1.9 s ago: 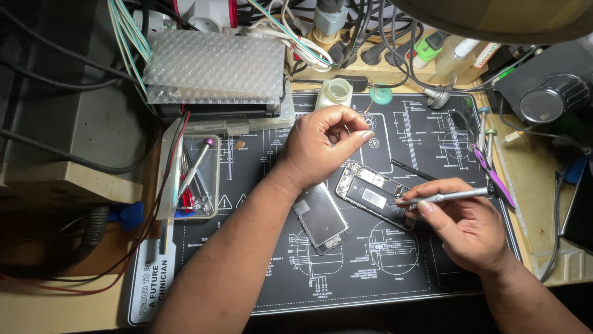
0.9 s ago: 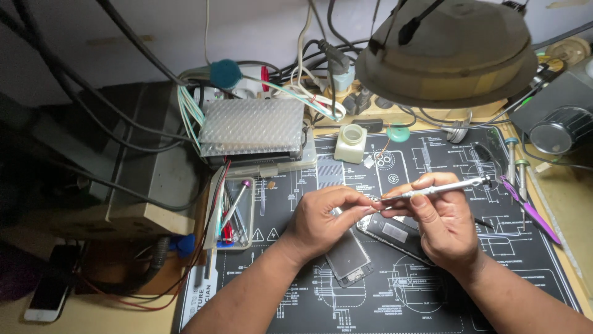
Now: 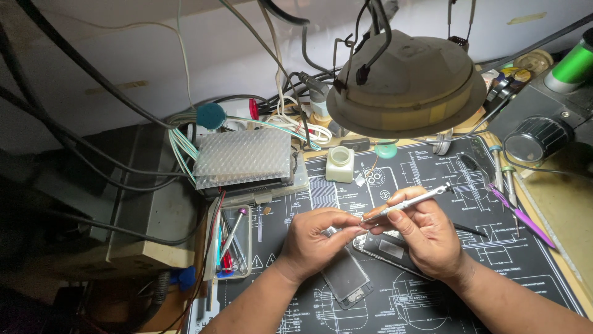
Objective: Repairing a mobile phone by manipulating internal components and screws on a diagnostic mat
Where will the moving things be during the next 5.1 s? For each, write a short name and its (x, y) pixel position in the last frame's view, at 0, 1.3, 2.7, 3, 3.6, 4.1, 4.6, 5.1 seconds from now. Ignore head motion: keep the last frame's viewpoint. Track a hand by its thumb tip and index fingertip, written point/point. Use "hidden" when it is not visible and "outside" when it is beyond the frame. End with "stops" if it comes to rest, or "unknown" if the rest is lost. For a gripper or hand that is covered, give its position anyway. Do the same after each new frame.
silver precision screwdriver with black cap: (410, 202) (409, 211) (389, 225) (385, 228) (383, 229) (383, 234) (391, 215) (392, 214)
left hand: (360, 229)/(359, 224) (358, 230)/(354, 228) (335, 224)/(340, 220) (338, 231)/(343, 231) (338, 232)/(343, 232) (339, 232)/(344, 233) (354, 252)/(350, 231) (352, 235)/(347, 236)
right hand: (394, 214)/(392, 207) (397, 223)/(392, 212) (375, 237)/(369, 233) (371, 242)/(366, 233) (369, 242)/(364, 234) (369, 248)/(363, 237) (376, 227)/(370, 224) (378, 226)/(375, 219)

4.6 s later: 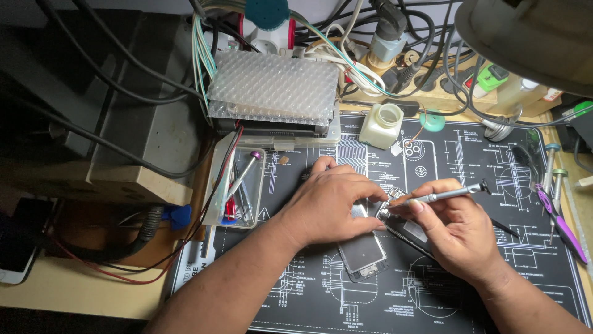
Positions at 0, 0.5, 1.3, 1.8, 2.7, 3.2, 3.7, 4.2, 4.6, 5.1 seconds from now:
silver precision screwdriver with black cap: (438, 197) (442, 196) (456, 198) (463, 201) (460, 204) (463, 205) (427, 212) stops
left hand: (384, 228)/(382, 204) (386, 210)/(379, 209) (382, 196)/(379, 197) (388, 201)/(380, 190) (394, 204)/(382, 197) (382, 199)/(383, 190) (374, 208)/(375, 210) stops
right hand: (418, 206)/(408, 201) (422, 206)/(418, 197) (432, 205)/(433, 194) (439, 207)/(440, 195) (436, 210)/(438, 199) (438, 211)/(438, 198) (404, 221)/(398, 210) stops

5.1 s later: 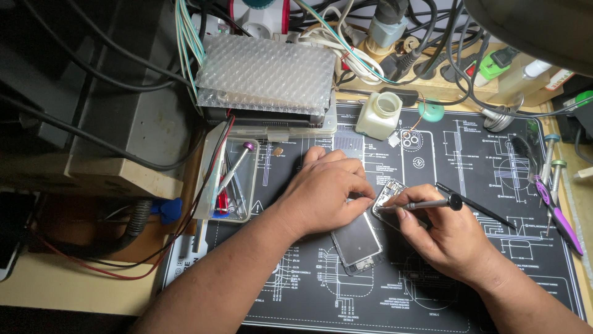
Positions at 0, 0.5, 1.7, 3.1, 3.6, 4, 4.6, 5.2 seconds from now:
silver precision screwdriver with black cap: (423, 204) (421, 205) (407, 206) (409, 200) stops
left hand: (371, 201)/(372, 204) (371, 201)/(372, 204) (381, 184)/(394, 182) (366, 177)/(387, 174) (363, 174)/(383, 174) (362, 173)/(382, 173) stops
right hand: (401, 215)/(395, 203) (399, 216)/(394, 203) (384, 215)/(392, 205) (414, 210)/(424, 190) (409, 209)/(423, 181) (398, 207)/(426, 192) (402, 208)/(423, 191) (402, 212)/(421, 193)

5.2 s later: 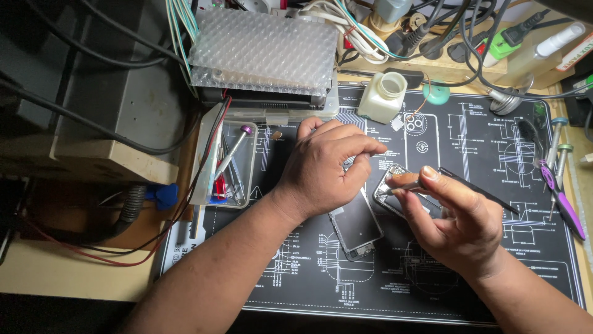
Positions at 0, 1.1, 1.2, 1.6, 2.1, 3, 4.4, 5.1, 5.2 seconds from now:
silver precision screwdriver with black cap: (410, 186) (401, 184) (405, 190) (476, 160) (457, 161) (452, 168) (399, 180) (401, 186) (396, 190)
detached phone screen assembly: (354, 216) (354, 216) (354, 216) (353, 213) (355, 209) (369, 207) (341, 221) stops
left hand: (361, 156)/(383, 154) (332, 150)/(348, 127) (331, 153)/(338, 143) (333, 190)/(315, 174) (330, 170)/(316, 172) (343, 173)/(349, 158) (335, 184)/(335, 164) (327, 183)/(335, 161) (328, 184)/(335, 161)
right hand: (405, 198)/(427, 177) (391, 200)/(418, 170) (395, 204)/(435, 169) (448, 167)/(454, 160) (434, 171)/(429, 158) (429, 181)/(427, 170) (391, 196)/(419, 168) (408, 201)/(420, 178) (382, 209)/(416, 190)

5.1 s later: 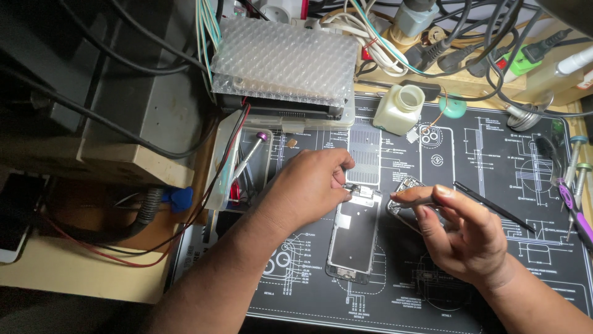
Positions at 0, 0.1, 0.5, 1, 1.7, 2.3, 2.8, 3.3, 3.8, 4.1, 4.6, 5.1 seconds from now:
silver precision screwdriver with black cap: (419, 200) (414, 205) (425, 196) (430, 195) (428, 197) (433, 199) (420, 171) (407, 159) (404, 159) (403, 159) (403, 163) (402, 166)
left hand: (341, 193)/(351, 171) (342, 194)/(351, 172) (343, 194)/(351, 170) (340, 193)/(351, 172) (341, 194)/(351, 172) (341, 194)/(349, 173) (345, 199)/(353, 177) (354, 196)/(352, 187) stops
right hand: (425, 216)/(439, 194) (398, 223)/(436, 207) (423, 217)/(450, 183) (413, 221)/(454, 187) (420, 215)/(457, 190) (418, 215)/(464, 196) (405, 189)/(455, 142) (392, 177)/(437, 127) (390, 175)/(433, 127) (388, 176)/(431, 126) (388, 181)/(430, 135) (387, 185)/(431, 140)

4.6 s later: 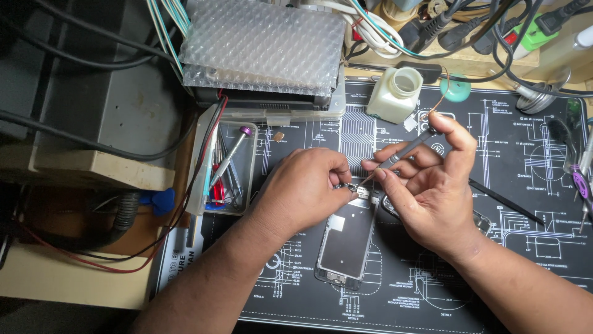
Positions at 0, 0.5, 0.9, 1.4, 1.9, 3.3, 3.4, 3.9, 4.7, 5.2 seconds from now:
silver precision screwdriver with black cap: (398, 156) (396, 160) (382, 183) (369, 191) (369, 192) (370, 191) (371, 190) (365, 200) (369, 193) (375, 192)
right hand: (382, 176)/(427, 124) (381, 180)/(429, 130) (376, 197)/(405, 181) (360, 204)/(392, 187) (378, 204)/(390, 194) (377, 209)/(392, 185) (385, 199)/(388, 181) (372, 208)/(376, 204) (380, 207)/(392, 191) (374, 196)/(397, 188)

